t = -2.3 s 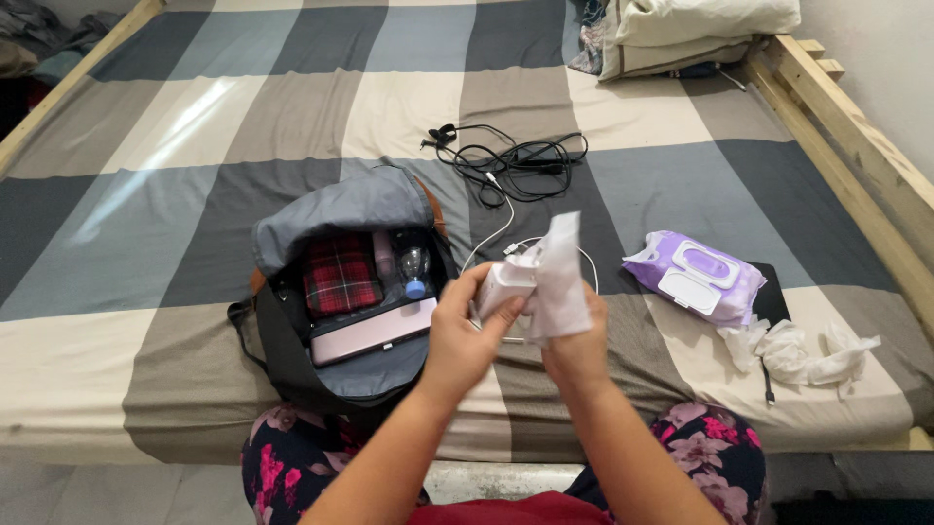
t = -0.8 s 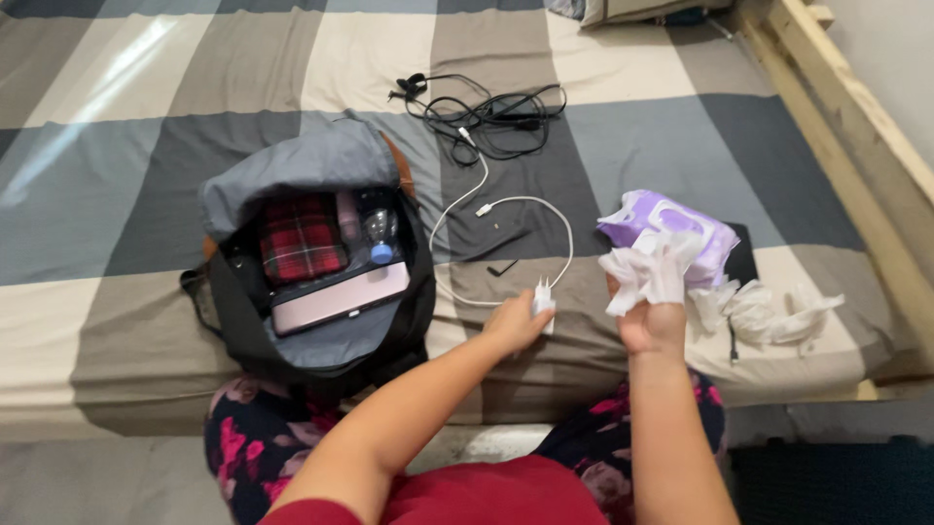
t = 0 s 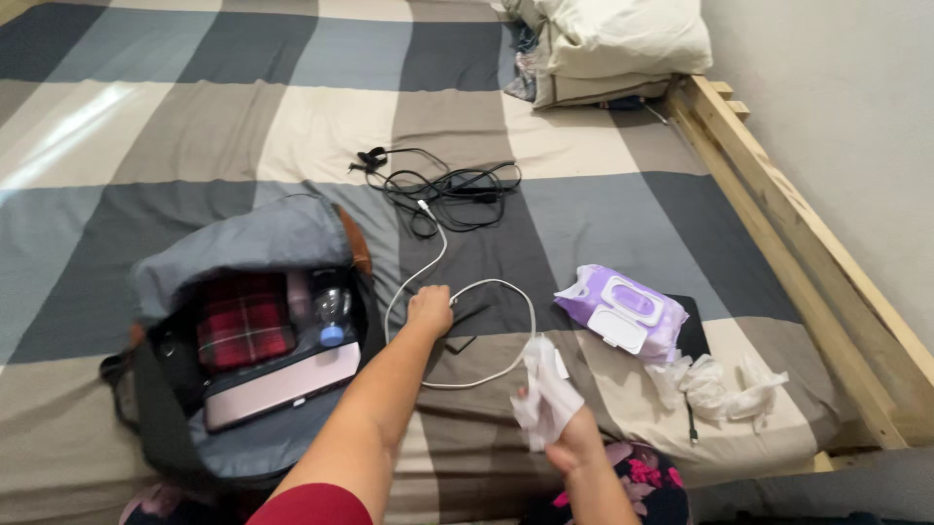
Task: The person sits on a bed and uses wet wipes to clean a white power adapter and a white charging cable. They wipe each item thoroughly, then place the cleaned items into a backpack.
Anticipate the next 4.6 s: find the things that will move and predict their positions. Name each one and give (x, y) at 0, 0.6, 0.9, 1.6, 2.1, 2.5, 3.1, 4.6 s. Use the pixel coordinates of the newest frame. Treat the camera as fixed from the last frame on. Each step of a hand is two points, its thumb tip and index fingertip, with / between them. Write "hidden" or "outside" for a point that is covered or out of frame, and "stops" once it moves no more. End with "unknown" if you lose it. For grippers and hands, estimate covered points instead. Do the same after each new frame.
white charging cable: (450, 385) outside outside outside outside outside outside outside
white wet wipe: (544, 397) (428, 335) (448, 340) (455, 378) (460, 391) (483, 410) (464, 430) (418, 422)
left hand: (448, 305)/(444, 295) (401, 334)/(397, 295) (402, 378)/(407, 338) (423, 384)/(420, 352) (417, 412)/(414, 382) (425, 436)/(431, 412) (411, 460)/(429, 446) (387, 403)/(378, 384)
right hand: (548, 369)/(537, 360) (436, 331)/(428, 323) (446, 326)/(421, 321) (450, 370)/(439, 347) (443, 381)/(437, 367) (467, 393)/(443, 389) (474, 410)/(440, 418) (413, 416)/(393, 414)

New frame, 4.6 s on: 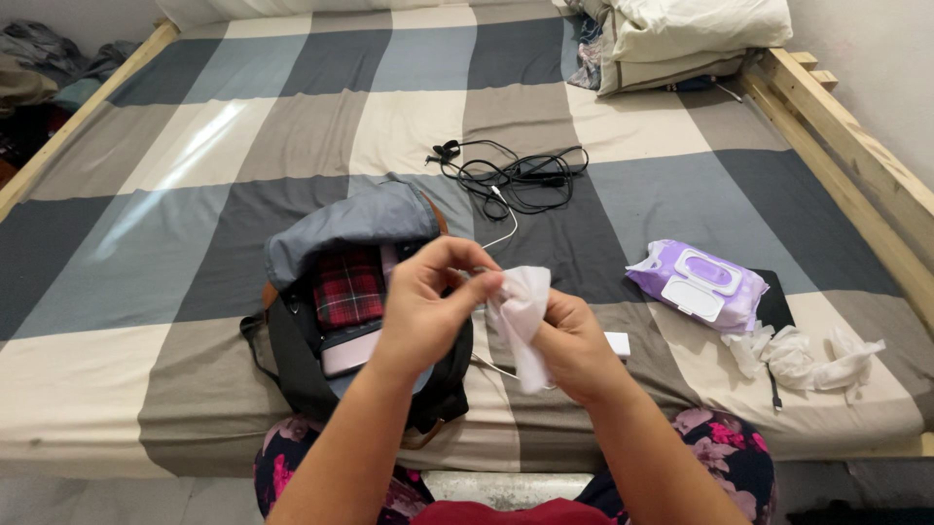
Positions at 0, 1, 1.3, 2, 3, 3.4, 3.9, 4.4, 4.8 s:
white charging cable: (496, 369) (499, 381) (457, 281) (481, 287) (391, 250) (351, 300) (364, 208) (376, 245) (339, 246)
white wet wipe: (521, 314) (470, 286) (513, 305) (515, 293) (620, 263) (520, 275) (569, 268) (621, 237) (669, 221)
left hand: (503, 281)/(495, 269) (422, 247)/(424, 236) (277, 213)/(279, 208) (449, 266)/(453, 261) (155, 266)/(158, 262) (495, 260)/(491, 254) (424, 250)/(411, 260) (429, 265)/(414, 277) (420, 263)/(407, 281)
right hand: (517, 308)/(500, 308) (467, 278)/(454, 284) (508, 301)/(497, 311) (511, 287)/(507, 305) (614, 257)/(603, 270) (509, 258)/(504, 279) (564, 269)/(559, 282) (625, 232)/(614, 241) (683, 212)/(674, 209)

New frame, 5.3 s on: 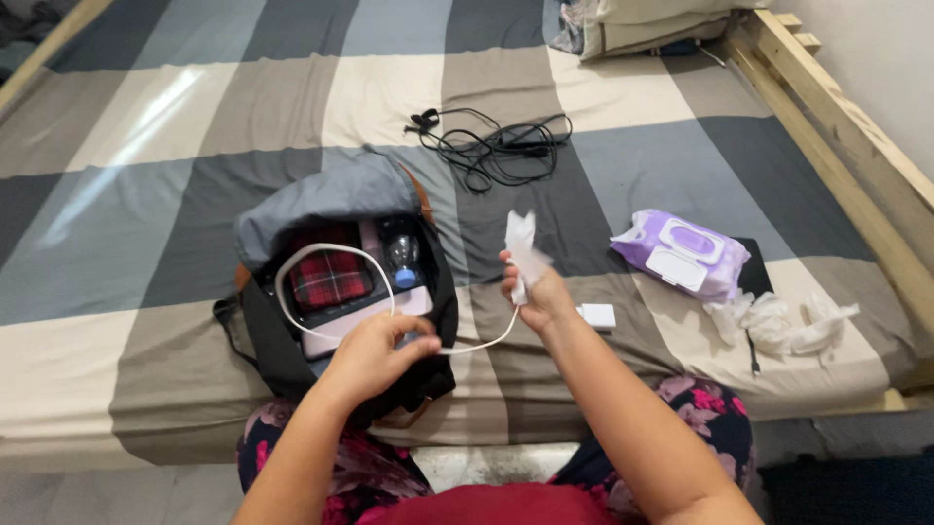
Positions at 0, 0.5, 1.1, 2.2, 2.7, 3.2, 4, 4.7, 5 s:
white charging cable: (343, 248) (336, 226) (349, 205) (377, 197) (383, 203) (396, 195) (359, 287) (382, 266) (333, 278)
white wet wipe: (522, 252) (508, 284) (484, 251) (509, 254) (503, 289) (519, 262) (503, 273) (507, 278) (558, 214)
left hand: (433, 340)/(425, 322) (472, 241)/(481, 235) (462, 272)/(435, 200) (485, 267)/(470, 213) (459, 256)/(448, 212) (472, 261)/(461, 214) (432, 166)/(439, 139) (489, 245)/(507, 245) (484, 275)/(488, 274)
right hand: (520, 248)/(507, 247) (517, 257)/(485, 262) (487, 255)/(470, 246) (514, 244)/(488, 256) (496, 256)/(472, 237) (536, 231)/(517, 252) (500, 247)/(506, 283) (494, 287)/(488, 288) (558, 217)/(542, 208)

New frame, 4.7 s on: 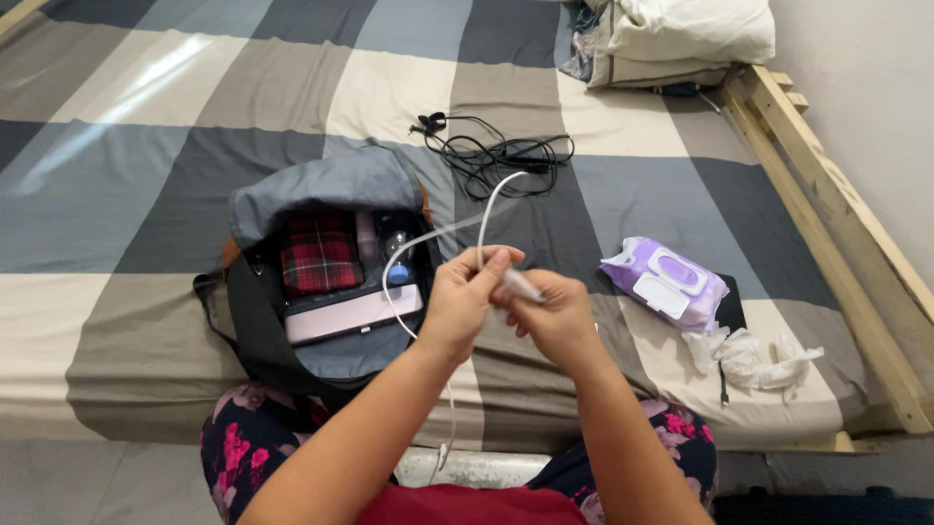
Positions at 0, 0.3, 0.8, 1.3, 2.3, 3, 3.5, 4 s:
white charging cable: (397, 260) (346, 266) (432, 357) (423, 376) (441, 381) (441, 387) (443, 383) (419, 343)
white wet wipe: (520, 286) (583, 228) (511, 266) (505, 264) (500, 273) (519, 320) (484, 305) (486, 303)
left hand: (506, 251)/(522, 253) (496, 280)/(498, 279) (469, 276)/(462, 261) (474, 272)/(471, 255) (472, 268)/(475, 248) (500, 292)/(492, 235) (456, 258)/(466, 239) (405, 226)/(422, 218)
right hand: (506, 293)/(499, 293) (584, 231)/(566, 221) (544, 246)/(507, 243) (526, 270)/(496, 244) (511, 268)/(488, 262) (530, 282)/(496, 281) (494, 293)/(477, 294) (492, 290)/(492, 305)

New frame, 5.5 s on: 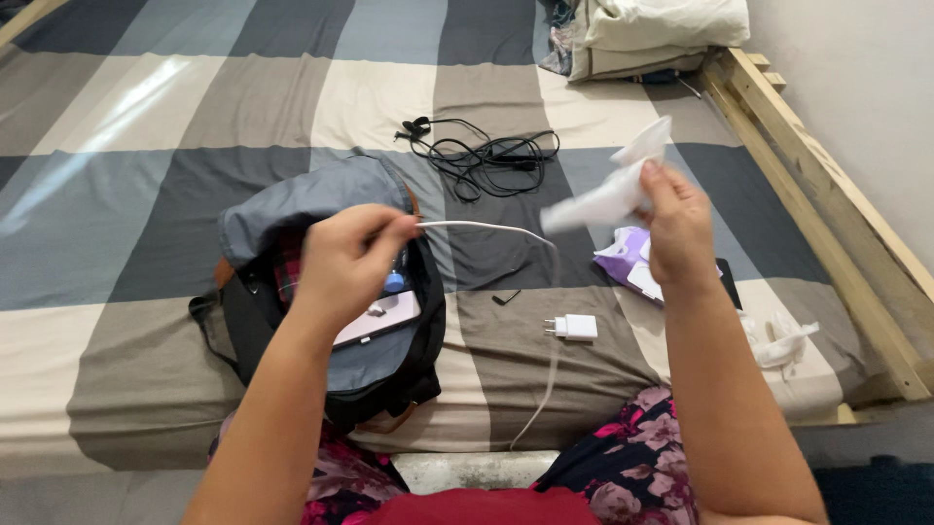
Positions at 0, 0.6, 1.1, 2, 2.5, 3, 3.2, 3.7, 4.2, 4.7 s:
white charging cable: (552, 255) (578, 306) (569, 263) (564, 359) (560, 215) (595, 305) (519, 221) (399, 233) (501, 203) (425, 208)
white wet wipe: (616, 187) (522, 247) (602, 201) (500, 261) (598, 223) (525, 215) (551, 235) (548, 217) (623, 220) (607, 249)
left hand: (411, 226)/(410, 225) (448, 245)/(446, 245) (411, 268)/(417, 258) (462, 258)/(449, 263) (340, 272)/(345, 281) (496, 196)/(481, 194) (457, 220)/(451, 234) (495, 218)/(490, 199) (435, 195)/(432, 210) (368, 223)/(363, 181)
right hand: (640, 171)/(617, 176) (536, 242)/(541, 267) (628, 188)/(606, 187) (501, 247)/(489, 228) (605, 211)/(595, 198) (527, 202)/(519, 186) (555, 227)/(550, 213) (561, 210)/(552, 196) (632, 215)/(629, 205) (608, 244)/(604, 235)

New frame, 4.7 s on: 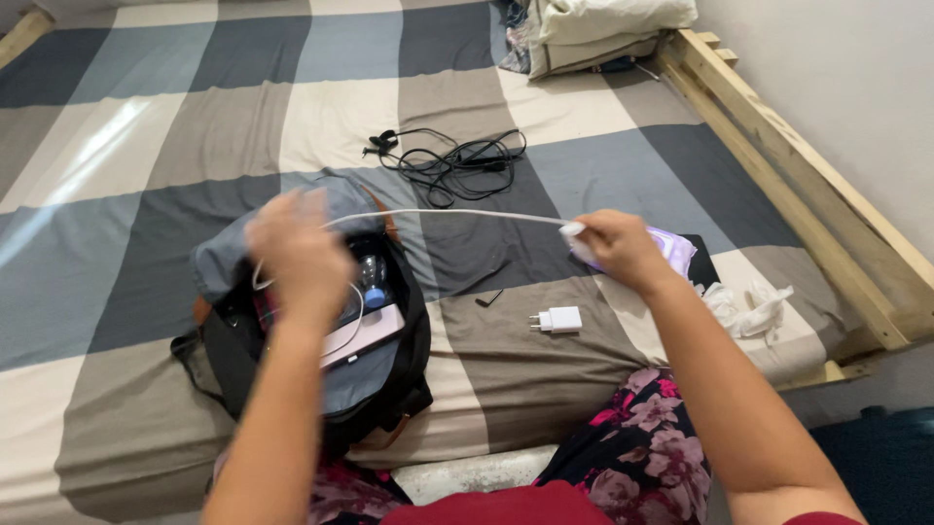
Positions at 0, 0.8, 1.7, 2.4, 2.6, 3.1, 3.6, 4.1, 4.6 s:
white charging cable: (387, 213) (262, 249) (246, 304) (257, 320) (250, 323) (235, 317) (276, 308) (437, 266) (440, 266)
white wet wipe: (575, 236) (538, 237) (497, 270) (488, 296) (498, 307) (492, 321) (466, 319) (534, 330) (609, 301)
left hand: (328, 233)/(318, 192) (477, 268)/(479, 264) (445, 284)/(455, 320) (476, 299)/(484, 327) (465, 301)/(473, 334) (469, 313)/(475, 340) (420, 268)/(440, 285) (148, 119)/(197, 124) (110, 183)/(119, 184)
right hand: (575, 231)/(571, 223) (563, 230)/(539, 213) (519, 265)/(496, 257) (492, 290)/(476, 297) (502, 296)/(491, 293) (500, 318)/(479, 315) (463, 313)/(447, 322) (536, 312)/(522, 322) (616, 284)/(602, 295)

